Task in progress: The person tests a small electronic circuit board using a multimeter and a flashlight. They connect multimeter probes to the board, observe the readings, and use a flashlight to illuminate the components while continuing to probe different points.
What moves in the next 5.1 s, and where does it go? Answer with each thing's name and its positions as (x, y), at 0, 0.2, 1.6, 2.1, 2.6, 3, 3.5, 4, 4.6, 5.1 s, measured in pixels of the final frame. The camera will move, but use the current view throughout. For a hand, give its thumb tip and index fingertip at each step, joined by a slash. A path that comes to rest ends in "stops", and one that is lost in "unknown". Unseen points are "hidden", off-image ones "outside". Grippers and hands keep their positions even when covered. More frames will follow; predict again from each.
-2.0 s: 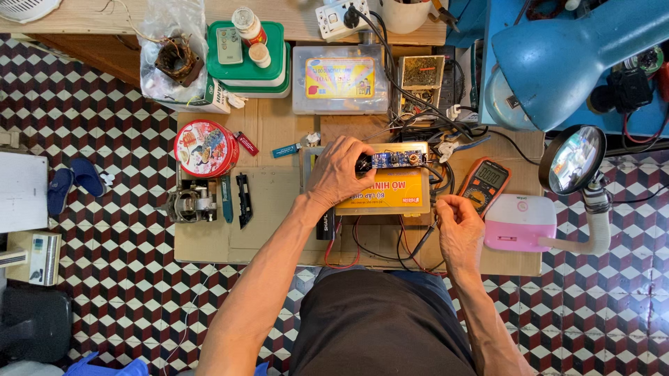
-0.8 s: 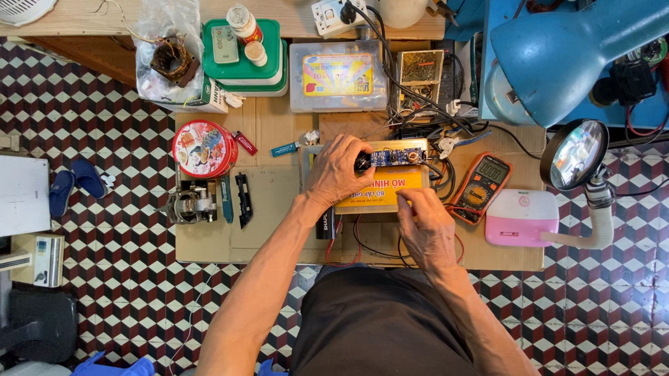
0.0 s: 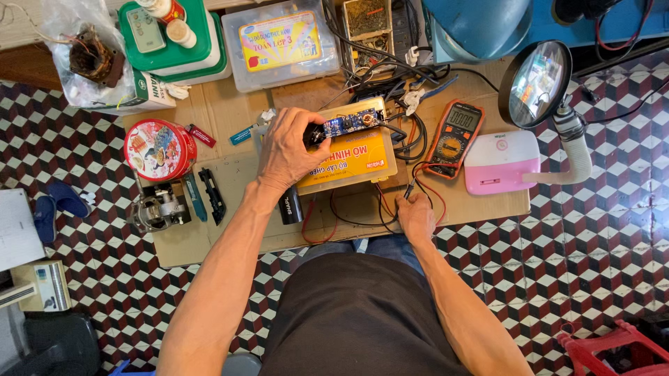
black test probe: (409, 192) (411, 196) (350, 140) stops
right hand: (402, 198)/(412, 204) (406, 201)/(412, 204) (356, 146)/(356, 152) stops

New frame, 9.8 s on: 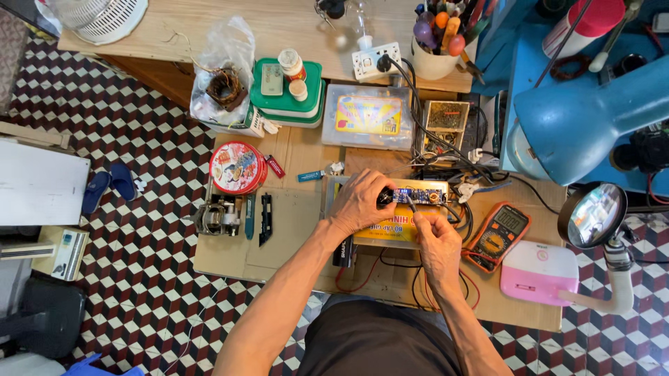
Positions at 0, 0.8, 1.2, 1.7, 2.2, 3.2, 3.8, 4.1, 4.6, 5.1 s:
black test probe: (413, 208) (414, 218) (419, 220) (421, 221) (421, 219) (411, 214) (412, 213) (413, 212) (421, 215) (418, 215)

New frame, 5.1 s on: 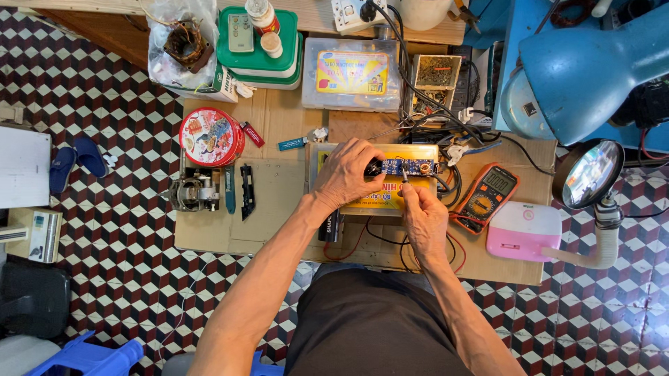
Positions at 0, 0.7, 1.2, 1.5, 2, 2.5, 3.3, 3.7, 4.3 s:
black test probe: (406, 180) (418, 179) (403, 181) (404, 181) (405, 181) (425, 186) (412, 171) (429, 184) (429, 186)
right hand: (408, 187)/(399, 197) (412, 185)/(403, 195) (404, 187)/(400, 196) (405, 187)/(401, 196) (406, 188)/(403, 196) (413, 178)/(419, 176) (406, 168)/(413, 172) (417, 176)/(414, 181) (413, 182)/(410, 171)

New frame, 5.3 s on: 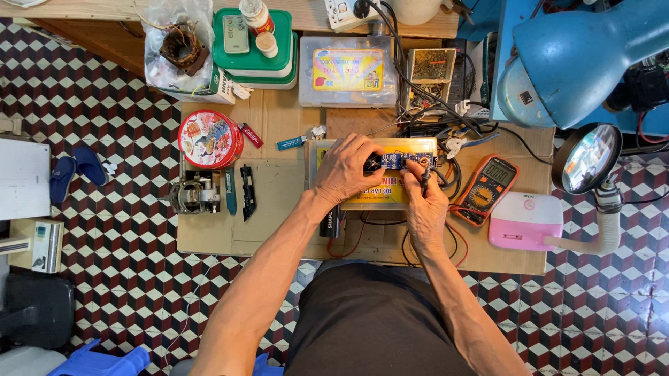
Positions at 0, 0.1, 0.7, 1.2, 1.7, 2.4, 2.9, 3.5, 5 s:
black test probe: (424, 181) (423, 181) (419, 184) (427, 184) (404, 176) (399, 173) stops
right hand: (410, 176)/(407, 164) (409, 176)/(406, 164) (405, 178)/(404, 165) (416, 191)/(423, 179) (408, 183)/(400, 194) (404, 180)/(399, 190) stops

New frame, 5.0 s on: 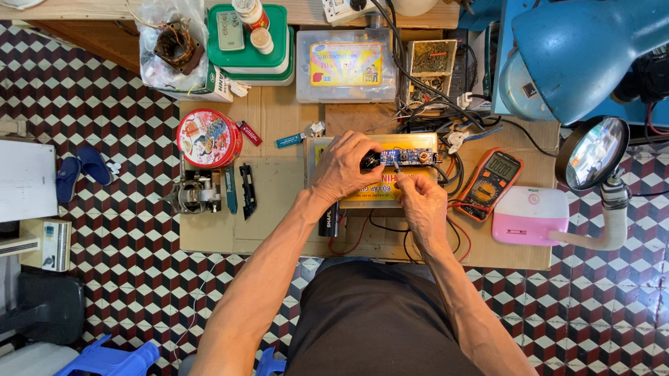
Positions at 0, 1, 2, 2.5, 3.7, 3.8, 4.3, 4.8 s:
black test probe: (397, 171) (397, 171) (397, 172) (397, 171) (405, 191) (405, 193) (401, 207) (401, 205)
circuit board in black housing: (396, 158) (396, 159) (395, 157) (396, 158) (394, 162) (394, 164) (388, 171) (388, 171)
left hand: (379, 166)/(375, 152) (379, 166)/(375, 152) (379, 166)/(375, 152) (378, 165)/(376, 152) (379, 178)/(372, 155) (381, 181)/(374, 154) (328, 55)/(322, 20) (332, 56)/(330, 11)
right hand: (402, 174)/(396, 188) (401, 175)/(396, 188) (402, 174)/(396, 188) (401, 174)/(396, 189) (407, 188)/(396, 197) (406, 189)/(396, 199) (403, 207)/(396, 217) (402, 210)/(399, 218)

